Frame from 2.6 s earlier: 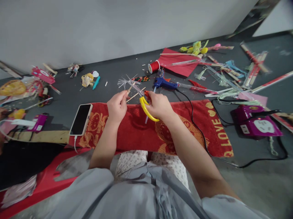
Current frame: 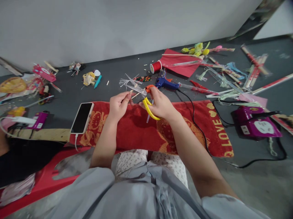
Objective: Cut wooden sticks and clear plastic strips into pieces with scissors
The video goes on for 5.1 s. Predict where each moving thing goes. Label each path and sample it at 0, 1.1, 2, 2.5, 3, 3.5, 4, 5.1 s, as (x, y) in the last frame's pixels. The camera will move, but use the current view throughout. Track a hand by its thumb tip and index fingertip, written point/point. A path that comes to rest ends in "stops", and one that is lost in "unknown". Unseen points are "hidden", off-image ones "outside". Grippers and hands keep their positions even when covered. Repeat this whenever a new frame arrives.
left hand: (131, 94)/(135, 99) (130, 93)/(134, 94) (130, 93)/(134, 93) (130, 94)/(133, 90) (129, 95)/(133, 91) stops

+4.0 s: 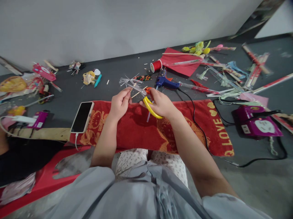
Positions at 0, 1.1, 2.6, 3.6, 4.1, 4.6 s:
yellow and red handled scissors: (146, 97) (147, 97) (145, 91) (143, 94) (147, 92) (144, 96)
long wooden stick: (131, 88) (131, 89) (108, 81) (105, 83) (116, 84) (123, 91)
left hand: (130, 93)/(134, 92) (130, 93)/(135, 92) (151, 120)/(145, 89) (154, 116)/(143, 91) (135, 100)/(133, 93) (125, 91)/(128, 90)
right hand: (139, 102)/(145, 96) (139, 102)/(146, 98) (137, 93)/(140, 101) (134, 96)/(136, 102) (139, 92)/(145, 97) (136, 99)/(144, 94)

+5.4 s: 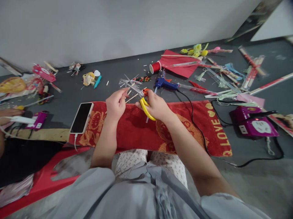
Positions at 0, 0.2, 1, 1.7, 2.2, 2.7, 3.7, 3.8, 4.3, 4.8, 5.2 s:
yellow and red handled scissors: (143, 98) (143, 98) (143, 98) (150, 91) (145, 90) (146, 93) (146, 93) (146, 92) (145, 92) (145, 94) (146, 91)
long wooden stick: (125, 92) (126, 92) (127, 91) (139, 79) (124, 91) (123, 91) (128, 90) (128, 89) (126, 90) (126, 90) (127, 84)
left hand: (125, 93)/(129, 89) (125, 93)/(129, 89) (126, 93)/(131, 88) (140, 80)/(139, 85) (133, 82)/(136, 81) (130, 87)/(134, 88) (132, 85)/(136, 84) (132, 85)/(136, 85) (131, 85)/(135, 86) (131, 86)/(134, 86) (128, 83)/(130, 86)
right hand: (135, 103)/(143, 98) (135, 103)/(143, 98) (135, 101)/(144, 100) (143, 92)/(151, 98) (138, 92)/(147, 98) (138, 98)/(146, 95) (138, 94)/(147, 92) (139, 94)/(147, 92) (138, 94)/(146, 93) (141, 96)/(148, 97) (140, 94)/(149, 101)

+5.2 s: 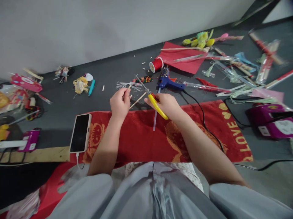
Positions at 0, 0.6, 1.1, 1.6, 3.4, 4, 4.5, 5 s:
yellow and red handled scissors: (150, 96) (162, 83) (225, 66) (229, 67) (257, 69) (256, 68) (253, 67) (248, 69)
long wooden stick: (127, 90) (131, 98) (144, 97) (157, 96) (158, 36) (156, 49) (162, 55) (163, 51)
blue hot glue gun: (170, 83) (170, 83) (170, 83) (179, 80) (173, 89) stops
red paper sheet: (182, 58) (182, 58) (182, 58) (182, 58) (190, 34) (183, 45) (183, 45) (182, 51)
left hand: (128, 90)/(130, 92) (136, 95)/(137, 97) (157, 93)/(154, 95) (170, 94)/(168, 96) (174, 34)/(178, 32) (172, 51)/(170, 50) (175, 60)/(173, 57) (178, 53)/(176, 47)
right hand: (143, 100)/(154, 106) (154, 81)/(157, 94) (231, 54)/(195, 64) (219, 50)/(191, 64) (266, 60)/(238, 66) (271, 56)/(237, 65) (268, 55)/(233, 66) (259, 59)/(230, 68)

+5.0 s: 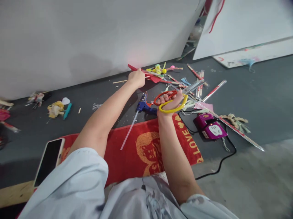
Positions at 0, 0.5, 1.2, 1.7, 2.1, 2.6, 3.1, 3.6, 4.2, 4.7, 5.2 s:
yellow and red handled scissors: (179, 96) (166, 95) (138, 103) stops
long wooden stick: (131, 80) (119, 90) (100, 108) (101, 110) (93, 115) (89, 120) (92, 119) (95, 117) (101, 115) (105, 110) (101, 115)
right hand: (182, 90)/(170, 95) (166, 88)/(158, 97) (136, 95)/(133, 107) (138, 95)/(134, 108) (136, 97)/(134, 108) stops

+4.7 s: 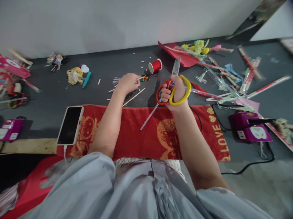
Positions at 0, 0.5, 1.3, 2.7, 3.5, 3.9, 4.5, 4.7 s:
long wooden stick: (125, 85) (121, 89) (122, 88) (118, 74) (137, 68) (131, 78) (124, 89) (125, 88)
left hand: (138, 86)/(139, 86) (137, 92)/(135, 90) (136, 92)/(137, 91) (126, 73)/(127, 73) (146, 68)/(144, 67) (140, 80)/(139, 80) (138, 90)/(137, 91) (139, 88)/(137, 89)
right hand: (174, 69)/(168, 85) (174, 69)/(168, 84) (175, 70)/(168, 85) (168, 75)/(164, 86) (174, 70)/(169, 83) stops

